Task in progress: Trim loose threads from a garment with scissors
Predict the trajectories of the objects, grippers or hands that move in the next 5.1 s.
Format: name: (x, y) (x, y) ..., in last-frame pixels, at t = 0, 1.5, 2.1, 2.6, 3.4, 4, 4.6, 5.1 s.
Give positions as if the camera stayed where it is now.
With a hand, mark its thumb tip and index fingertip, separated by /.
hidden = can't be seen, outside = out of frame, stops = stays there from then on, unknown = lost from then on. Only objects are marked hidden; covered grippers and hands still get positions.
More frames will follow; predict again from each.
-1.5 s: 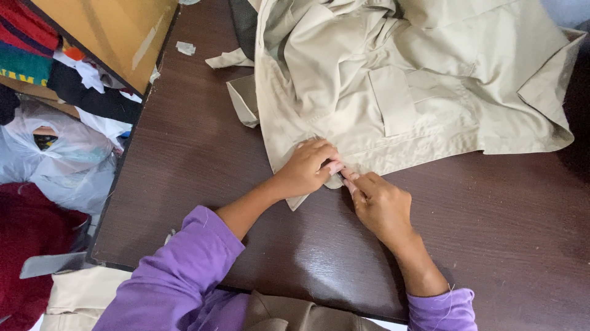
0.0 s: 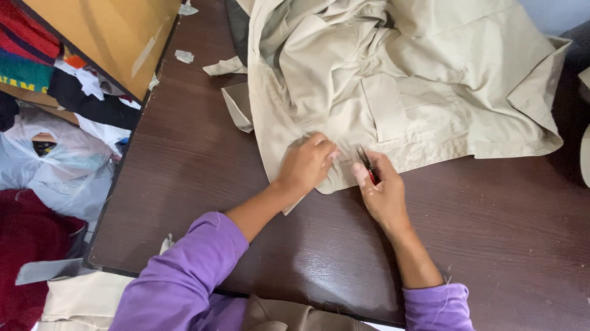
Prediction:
black and red thread snips: (369, 166) (368, 165) (355, 174) (354, 173) (352, 173) (348, 172) (348, 172) (371, 166)
left hand: (331, 153)/(331, 154) (338, 165)/(337, 162) (328, 158)/(327, 155) (328, 158)/(327, 157) (332, 161)/(333, 163) (331, 160)/(332, 162) (332, 160)/(333, 161) (337, 161)/(336, 164)
right hand: (357, 166)/(357, 157) (359, 166)/(363, 152) (350, 177)/(354, 168) (349, 177)/(353, 173) (350, 181)/(354, 175) (348, 179)/(351, 177) (350, 179)/(351, 176) (363, 167)/(366, 156)

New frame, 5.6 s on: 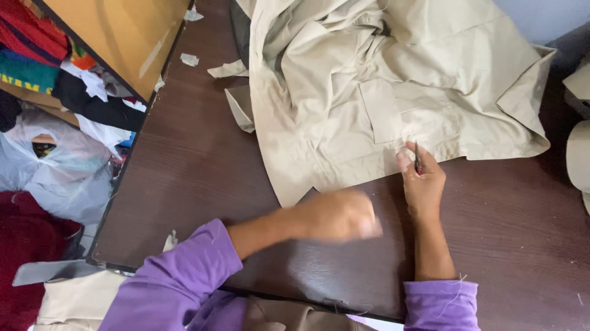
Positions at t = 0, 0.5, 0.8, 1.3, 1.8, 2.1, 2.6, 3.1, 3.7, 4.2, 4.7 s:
black and red thread snips: (418, 161) (375, 172) (365, 176) (345, 189) (341, 189) (342, 187) (340, 186) (342, 194) (343, 197) (344, 198) (388, 177)
left hand: (367, 232)/(359, 230) (331, 197)/(334, 171) (329, 176)/(322, 173) (321, 181)/(319, 174) (323, 181)/(318, 177) (322, 181)/(317, 177) (324, 181)/(325, 176) (325, 186)/(325, 179) (326, 187)/(323, 180) (326, 188)/(323, 181) (312, 184)/(308, 186)
right hand: (401, 154)/(406, 144) (365, 175)/(369, 163) (351, 180)/(361, 171) (339, 197)/(346, 197) (334, 192)/(339, 195) (337, 191)/(342, 195) (336, 190)/(339, 199) (337, 201)/(344, 201) (340, 203)/(343, 201) (339, 202)/(342, 203) (370, 176)/(377, 174)

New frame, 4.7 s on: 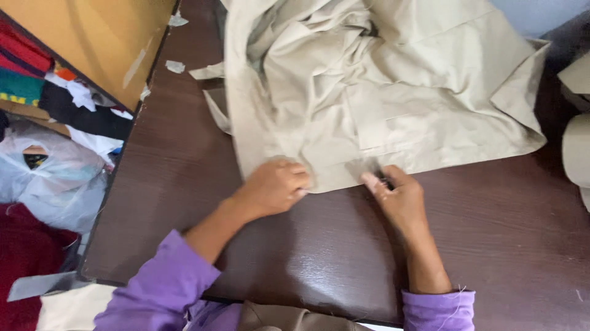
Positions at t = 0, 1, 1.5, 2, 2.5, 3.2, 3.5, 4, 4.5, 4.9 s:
beige jacket: (371, 81) (340, 87) (340, 95) (340, 89) (335, 81) (335, 82) (337, 82) (337, 83) (338, 81) (343, 79)
black and red thread snips: (382, 177) (441, 170) (381, 154) (392, 156) (378, 158) (351, 175) (353, 175) (349, 178) (392, 165) (386, 168)
left hand: (304, 188)/(300, 190) (317, 183)/(318, 176) (320, 173)/(321, 172) (340, 186)/(338, 169) (324, 167)/(328, 165) (332, 166)/(333, 165) (333, 166)/(333, 165) (332, 167)/(333, 165) (335, 181)/(339, 179) (341, 170)/(341, 157)
right hand: (363, 177)/(371, 175) (436, 176)/(440, 167) (368, 150)/(360, 150) (395, 149)/(371, 154) (378, 164)/(369, 150) (351, 181)/(353, 179) (350, 181)/(350, 177) (355, 185)/(350, 183) (374, 165)/(385, 145) (369, 167)/(373, 157)

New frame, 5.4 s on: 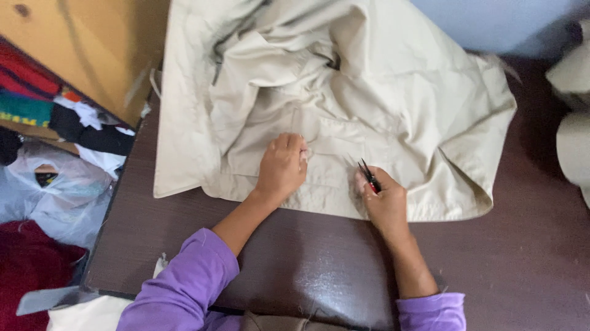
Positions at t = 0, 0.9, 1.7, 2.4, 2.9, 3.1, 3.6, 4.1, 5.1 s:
beige jacket: (330, 99) (329, 100) (328, 94) (324, 98) (322, 99) (321, 98) (323, 89) (320, 95) (324, 91)
black and red thread snips: (371, 178) (333, 137) (340, 140) (334, 134) (357, 133) (339, 136) stops
left hand: (305, 157)/(302, 150) (259, 156)/(263, 150) (296, 142)/(293, 142) (305, 148)/(307, 134) (303, 146)/(307, 133) (301, 150)/(305, 134) (289, 153)/(301, 141) (303, 161)/(305, 147) (303, 155)/(303, 152)
right hand: (356, 174)/(359, 164) (335, 147)/(336, 134) (336, 146)/(343, 137) (319, 139)/(319, 145) (337, 133)/(334, 137) (323, 138)/(321, 142) (322, 141)/(323, 147) (315, 148)/(320, 151) (319, 150)/(323, 147)

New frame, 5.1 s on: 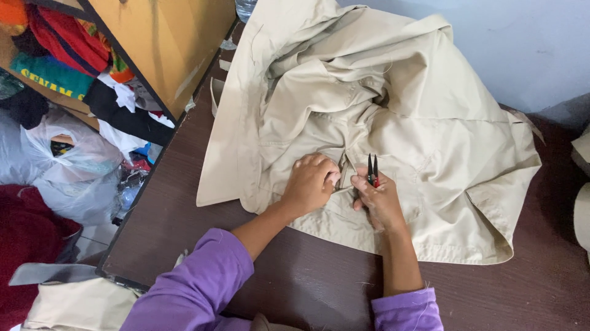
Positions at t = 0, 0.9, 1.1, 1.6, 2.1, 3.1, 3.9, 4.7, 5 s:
black and red thread snips: (372, 172) (369, 176) (354, 177) (367, 179) (360, 184) (353, 184) (361, 175) (350, 180) (361, 180)
left hand: (333, 179)/(333, 176) (342, 188)/(337, 174) (342, 188)/(337, 175) (344, 190)/(337, 176) (343, 189)/(337, 177) (341, 189)/(337, 177) (317, 165)/(315, 149) (318, 164)/(315, 142) (316, 163)/(316, 143)
right hand: (352, 178)/(355, 175) (347, 172)/(354, 168) (342, 177)/(347, 166) (353, 183)/(360, 177) (350, 188)/(357, 186) (343, 190)/(348, 178) (349, 177)/(363, 158) (340, 180)/(346, 169) (349, 174)/(345, 172)

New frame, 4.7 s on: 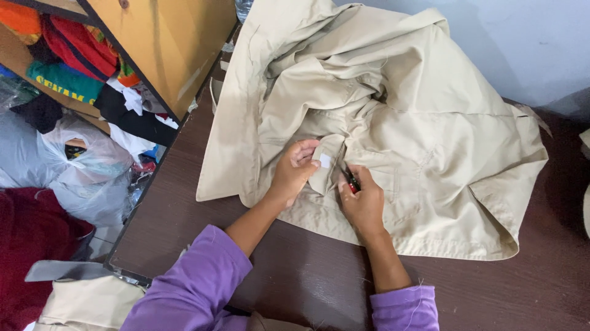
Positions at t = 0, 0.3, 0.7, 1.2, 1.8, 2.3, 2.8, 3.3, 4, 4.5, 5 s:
beige jacket: (369, 118) (368, 119) (369, 119) (370, 118) (370, 119) (370, 122) (361, 138) (357, 137) (358, 136) (363, 135) (363, 141)
black and red thread snips: (350, 178) (361, 179) (348, 183) (354, 181) (387, 166) (423, 170) (399, 199) (404, 191) (445, 203) (448, 200) (444, 205)
left hand: (319, 163)/(316, 142) (317, 162)/(316, 142) (326, 164)/(330, 150) (322, 165)/(325, 151) (315, 163)/(321, 151) (343, 192)/(350, 168) (339, 236)/(342, 214) (341, 183)/(335, 139) (342, 131)/(348, 119) (331, 71)/(333, 71) (203, 163)/(211, 161)
right hand: (341, 179)/(346, 168) (349, 173)/(345, 171) (341, 182)/(338, 166) (343, 171)/(340, 159) (378, 163)/(366, 162) (416, 165)/(401, 164) (389, 191)/(381, 189) (396, 188)/(392, 185) (443, 194)/(442, 190) (443, 189)/(437, 187) (440, 194)/(433, 192)

